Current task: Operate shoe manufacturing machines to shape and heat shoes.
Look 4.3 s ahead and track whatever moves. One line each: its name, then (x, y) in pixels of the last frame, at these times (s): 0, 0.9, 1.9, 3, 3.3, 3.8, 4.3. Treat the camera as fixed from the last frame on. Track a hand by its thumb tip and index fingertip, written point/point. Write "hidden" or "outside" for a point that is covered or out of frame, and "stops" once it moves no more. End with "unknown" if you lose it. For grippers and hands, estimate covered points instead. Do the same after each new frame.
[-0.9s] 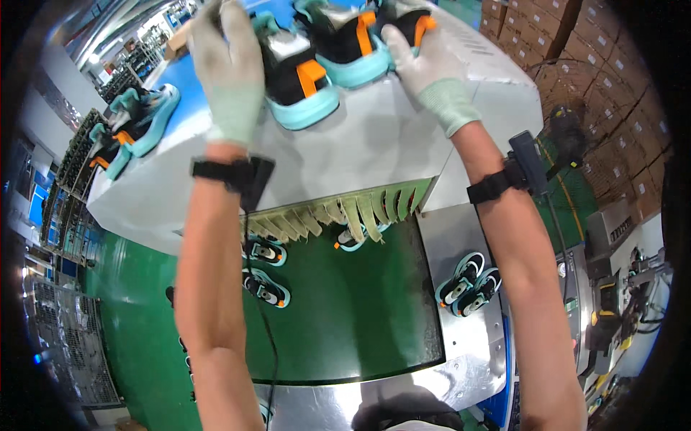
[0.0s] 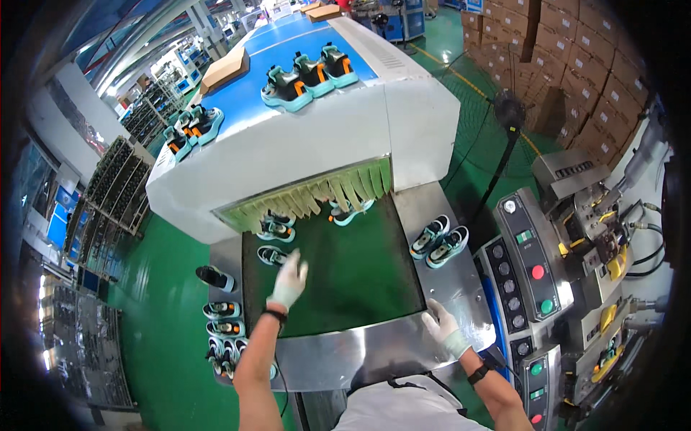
black and mint sneaker: (273, 256) (283, 260) (558, 425) (610, 341) (611, 362) stops
black and mint sneaker: hidden hidden (622, 371) (533, 347) (472, 325) (468, 330) (468, 330)
left hand: (305, 266)/(299, 253) (280, 255)/(278, 252) (603, 362)/(615, 349) (511, 338)/(511, 321) (455, 341)/(452, 322) (430, 318)/(431, 307) (364, 226)/(359, 216)
right hand: (424, 317)/(431, 300) (474, 378)/(481, 376) outside/(550, 421) (603, 337)/(599, 343) (609, 356)/(608, 359) (523, 376)/(554, 361) (486, 384)/(504, 375)

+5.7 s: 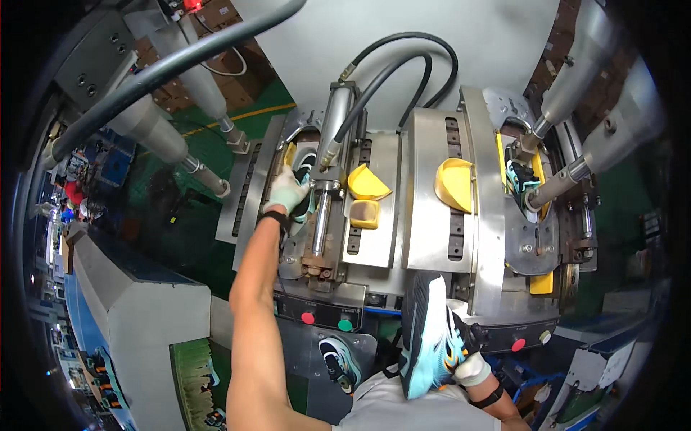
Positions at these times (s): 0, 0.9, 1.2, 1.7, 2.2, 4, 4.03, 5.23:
black and mint sneaker: (434, 336) (321, 160) (316, 175) (224, 311) (224, 311) hidden hidden hidden
black and mint sneaker: (303, 183) (311, 365) (317, 369) (320, 368) (310, 361) hidden hidden hidden
black and mint sneaker: (223, 422) (223, 422) (223, 422) (223, 422) (223, 422) (223, 422) (223, 422) (299, 413)
left hand: (309, 184)/(288, 173) (319, 380)/(301, 378) (336, 373)/(322, 372) (339, 369)/(321, 367) (333, 371)/(311, 361) (289, 381)/(290, 380) (268, 385)/(271, 383) (268, 420)/(275, 416)
right hand: (453, 374)/(438, 313) (303, 183)/(313, 173) (322, 152)/(324, 151) (361, 316)/(352, 290) (338, 364)/(347, 347) (464, 376)/(466, 370) (461, 377)/(463, 371) (300, 429)/(286, 408)

